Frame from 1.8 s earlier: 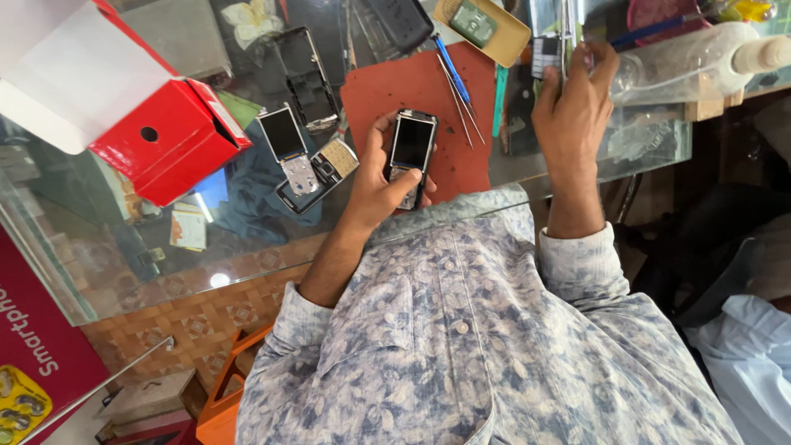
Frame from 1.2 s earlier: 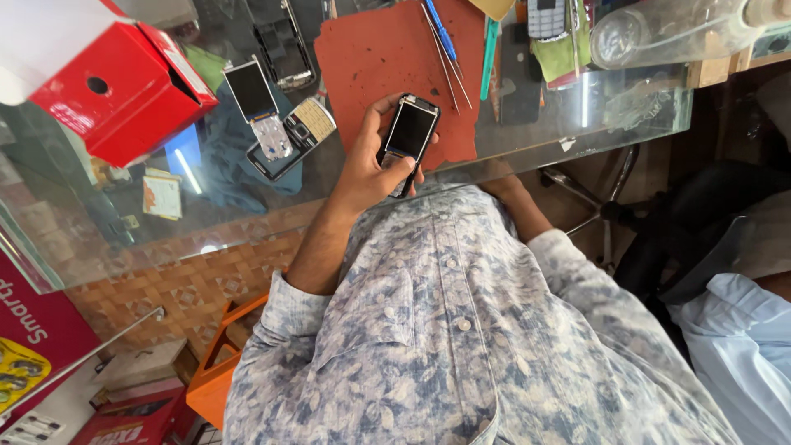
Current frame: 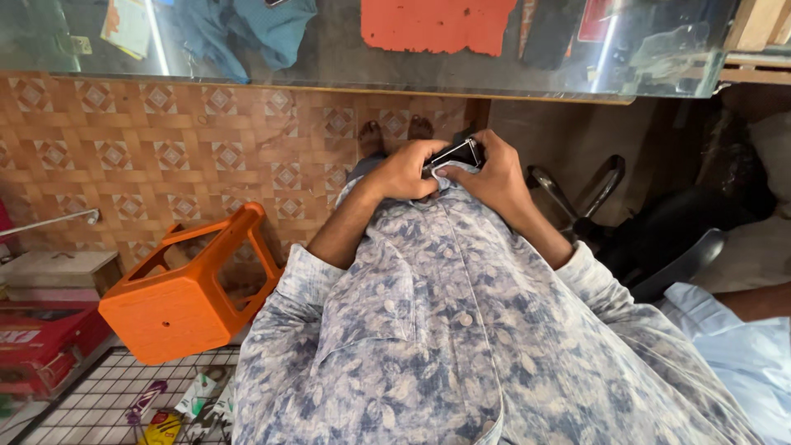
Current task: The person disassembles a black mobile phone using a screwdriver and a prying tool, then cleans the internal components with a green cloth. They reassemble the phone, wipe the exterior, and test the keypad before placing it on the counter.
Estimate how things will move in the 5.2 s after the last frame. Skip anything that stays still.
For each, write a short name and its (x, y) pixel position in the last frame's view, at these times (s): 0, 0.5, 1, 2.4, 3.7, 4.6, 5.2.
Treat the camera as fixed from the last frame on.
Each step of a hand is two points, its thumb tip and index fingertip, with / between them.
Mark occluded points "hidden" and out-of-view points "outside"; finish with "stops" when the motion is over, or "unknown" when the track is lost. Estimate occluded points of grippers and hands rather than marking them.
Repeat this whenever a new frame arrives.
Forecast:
black mobile phone with exposed screen: (447, 158) (449, 161) (446, 159) (427, 146) (454, 147) (457, 153) (449, 150)
left hand: (434, 182)/(454, 162) (438, 182)/(457, 160) (435, 181)/(456, 160) (426, 164)/(438, 150) (443, 173)/(467, 136) stops
right hand: (444, 168)/(470, 141) (448, 166)/(472, 150) (453, 168)/(465, 145) (473, 169)/(482, 153) (463, 159)/(476, 132) (453, 162)/(473, 143) (458, 167)/(467, 133)

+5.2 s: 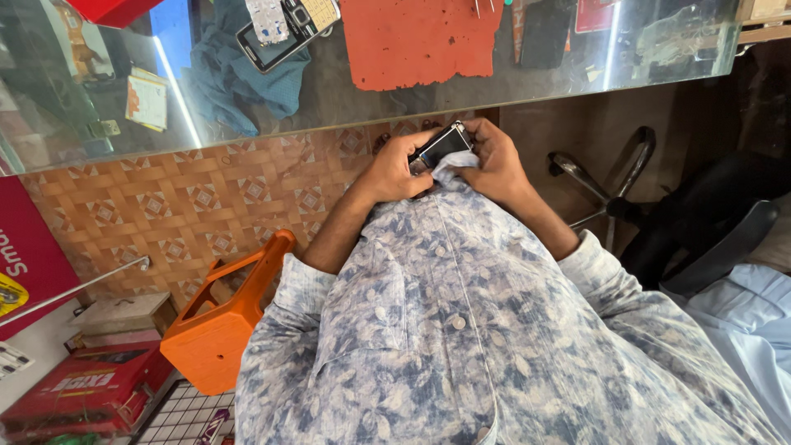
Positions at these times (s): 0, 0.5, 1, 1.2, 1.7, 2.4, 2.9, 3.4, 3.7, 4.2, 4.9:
left hand: (434, 175)/(455, 135) (431, 170)/(450, 120) (429, 168)/(453, 122) (430, 161)/(450, 123) (433, 152)/(457, 116) (433, 157)/(460, 122) (432, 155)/(453, 119) (435, 161)/(458, 118) (438, 163)/(458, 126) (440, 161)/(460, 128) (433, 161)/(460, 126)
right hand: (450, 165)/(454, 130) (443, 158)/(451, 118) (446, 159)/(465, 127) (454, 138)/(464, 123) (450, 126)/(467, 111) (446, 135)/(468, 116) (460, 127)/(462, 115) (443, 142)/(469, 119) (465, 124)/(470, 126) (440, 151)/(463, 119) (440, 150)/(468, 116)

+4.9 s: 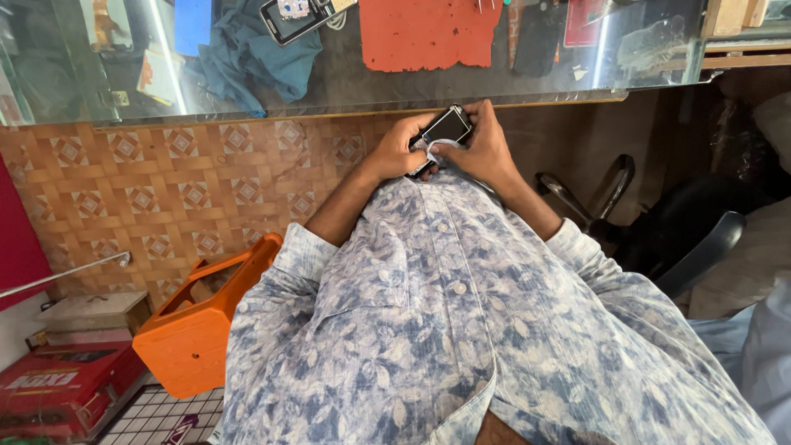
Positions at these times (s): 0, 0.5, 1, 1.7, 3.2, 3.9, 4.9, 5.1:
black mobile phone with exposed screen: (439, 137) (436, 145) (442, 139) (435, 148) (442, 145) (431, 152) (430, 159) (425, 161)
left hand: (428, 154)/(455, 123) (429, 158)/(454, 133) (427, 161)/(455, 128) (432, 164)/(448, 132) (424, 169)/(440, 129) (421, 168)/(440, 141) (415, 174)/(436, 146) (413, 176)/(436, 151)
right hand: (435, 146)/(463, 116) (459, 125)/(463, 128) (438, 147)/(464, 120) (465, 153)/(466, 131) (462, 156)/(474, 153) (459, 156)/(477, 158) (452, 168)/(472, 166) (463, 155)/(483, 158)

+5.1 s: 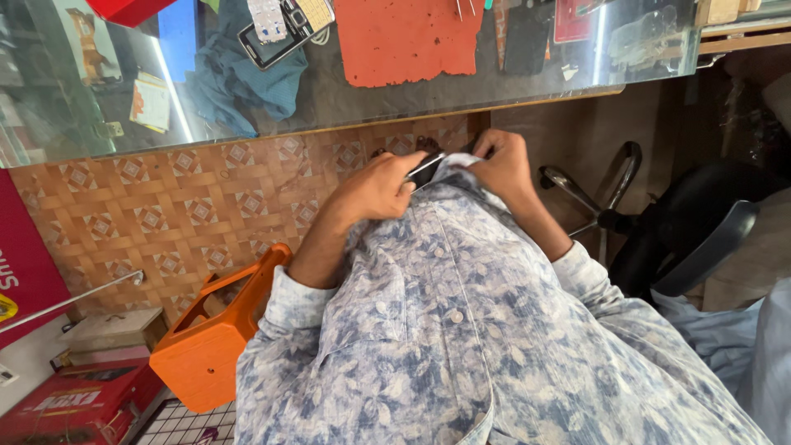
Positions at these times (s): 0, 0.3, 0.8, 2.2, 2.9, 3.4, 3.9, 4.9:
black mobile phone with exposed screen: (420, 171) (425, 172) (486, 226) (446, 145) (431, 137) (438, 153) (437, 154) (379, 103)
left hand: (409, 186)/(431, 159) (419, 188)/(440, 138) (469, 251)/(497, 159) (426, 174)/(445, 116) (428, 152)/(434, 95) (424, 178)/(441, 124) (424, 179)/(440, 122) (380, 120)/(379, 99)

